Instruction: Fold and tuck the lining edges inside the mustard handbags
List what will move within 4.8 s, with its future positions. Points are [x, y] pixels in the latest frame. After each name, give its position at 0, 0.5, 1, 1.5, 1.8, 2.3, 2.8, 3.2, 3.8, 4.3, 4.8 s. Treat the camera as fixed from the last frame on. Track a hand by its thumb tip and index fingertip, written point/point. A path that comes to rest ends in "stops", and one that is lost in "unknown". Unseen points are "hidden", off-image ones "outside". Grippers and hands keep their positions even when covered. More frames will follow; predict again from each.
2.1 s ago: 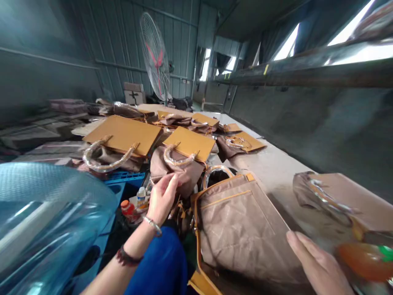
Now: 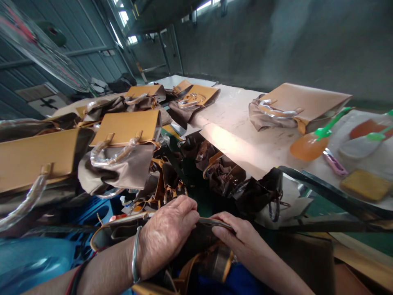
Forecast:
mustard handbag with taupe lining: [187, 262] [189, 265] [184, 271] [173, 267] [173, 262] [163, 268] [159, 269] [161, 268] [162, 272] [166, 268] [162, 257]
left hand: [194, 222]/[197, 225] [202, 230]/[200, 237] [183, 246]/[189, 250] [174, 238]/[179, 243] [172, 239]/[178, 240] [171, 237]/[171, 245] [173, 219]/[174, 225] [175, 217]/[170, 226] [178, 221]/[175, 227] [178, 220]/[177, 220] [157, 213]/[156, 214]
right hand: [214, 228]/[210, 231] [210, 231]/[205, 234] [198, 239]/[193, 242] [195, 229]/[192, 236] [194, 229]/[190, 231] [191, 236]/[182, 223] [190, 228]/[181, 219] [190, 226]/[188, 232] [191, 231]/[186, 221] [182, 219]/[188, 232] [187, 218]/[196, 230]

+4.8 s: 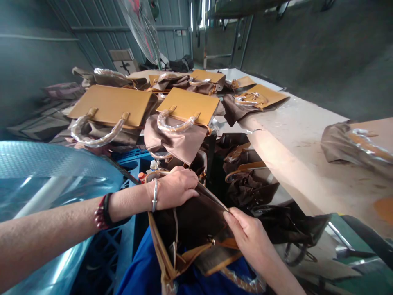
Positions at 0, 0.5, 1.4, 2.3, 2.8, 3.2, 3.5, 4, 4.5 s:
mustard handbag with taupe lining: [193, 232] [190, 229] [192, 224] [193, 231] [189, 226] [188, 226] [193, 233] [192, 235] [193, 232]
left hand: [198, 192]/[195, 192] [198, 187]/[193, 190] [197, 194]/[193, 191] [196, 183]/[191, 186] [196, 186]/[193, 185] [189, 197]/[191, 190] [190, 187]/[186, 187] [191, 186]/[187, 187] [190, 182]/[186, 186]
right hand: [226, 213]/[228, 228] [223, 214]/[231, 229] [216, 196]/[216, 207] [211, 202]/[216, 213] [201, 188]/[199, 197] [203, 188]/[200, 196] [202, 193]/[198, 199] [202, 193]/[200, 201] [200, 193]/[201, 203]

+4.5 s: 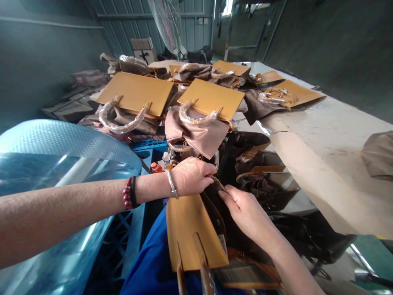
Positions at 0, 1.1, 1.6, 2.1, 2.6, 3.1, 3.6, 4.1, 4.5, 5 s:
mustard handbag with taupe lining: [212, 229] [266, 182] [302, 221] [243, 260] [259, 263] [242, 247] [245, 250] [248, 254] [249, 256] [247, 253]
left hand: [211, 178]/[206, 182] [299, 220]/[307, 158] [264, 179]/[271, 168] [229, 204]/[219, 203] [254, 225]/[255, 232] [244, 214]/[262, 220] [263, 223]/[268, 230] [266, 226]/[263, 230] [269, 223]/[258, 227] [262, 210]/[251, 219]
right hand: [221, 191]/[220, 202] [327, 145]/[312, 161] [391, 199]/[351, 184] unknown

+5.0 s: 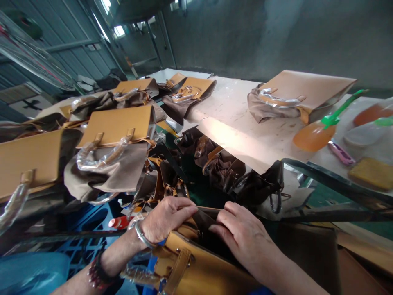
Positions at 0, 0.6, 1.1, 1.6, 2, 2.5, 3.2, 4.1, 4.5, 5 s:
mustard handbag with taupe lining: [203, 258] [204, 259] [201, 262] [201, 270] [200, 264] [195, 267] [192, 268] [182, 270] [186, 271] [185, 268]
left hand: [198, 207]/[199, 218] [195, 209]/[193, 221] [196, 216]/[199, 222] [206, 225]/[202, 233] [195, 214]/[195, 221] [188, 221]/[188, 227] [183, 226]/[185, 229] [177, 215]/[180, 213] [175, 219]/[179, 216] [179, 214]/[182, 217]
right hand: [215, 224]/[223, 232] [217, 213]/[224, 221] [217, 212]/[224, 219] [215, 210]/[218, 217] [222, 222]/[226, 229] [216, 215]/[223, 224] [212, 215]/[220, 224] [199, 240]/[206, 241] [210, 218]/[214, 222] [209, 220]/[213, 225]

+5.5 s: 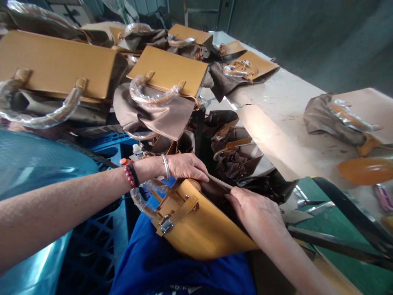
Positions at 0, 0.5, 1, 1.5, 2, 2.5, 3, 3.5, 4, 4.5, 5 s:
mustard handbag with taupe lining: [201, 220] [204, 219] [204, 219] [203, 220] [206, 209] [204, 207] [200, 200] [199, 201] [197, 204] [194, 209] [201, 212]
left hand: [209, 182]/[209, 184] [209, 182]/[207, 185] [211, 181]/[206, 186] [211, 182]/[205, 188] [210, 180]/[208, 183] [195, 173]/[197, 172] [197, 169]/[202, 169] [195, 166]/[199, 166] [201, 176]/[197, 177] stops
right hand: [231, 195]/[232, 200] [233, 193]/[235, 199] [233, 193]/[237, 200] [233, 192]/[237, 200] [235, 183]/[236, 181] [225, 181]/[230, 192] [225, 181]/[233, 191] [226, 180]/[234, 189] [225, 181]/[227, 174] [234, 189]/[236, 190] [240, 194]/[239, 189]

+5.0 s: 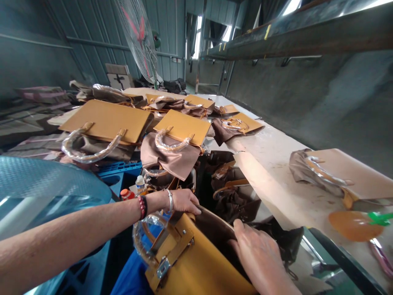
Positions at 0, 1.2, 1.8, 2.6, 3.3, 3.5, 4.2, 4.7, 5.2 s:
mustard handbag with taupe lining: [200, 258] [198, 257] [195, 250] [197, 249] [191, 244] [189, 243] [198, 242] [199, 238] [199, 245]
left hand: [201, 215]/[199, 216] [192, 221]/[187, 227] [189, 221]/[186, 227] [191, 220]/[187, 227] [173, 214]/[177, 211] [176, 207]/[179, 203] [193, 204]/[194, 203] [185, 198]/[186, 202] [181, 206]/[194, 204]
right hand: [238, 240]/[236, 234] [230, 229]/[229, 235] [220, 218]/[220, 221] [224, 218]/[222, 221] [217, 216]/[217, 219] [213, 221]/[211, 205] [201, 204]/[205, 217] [221, 213]/[223, 224] [221, 213]/[220, 226]

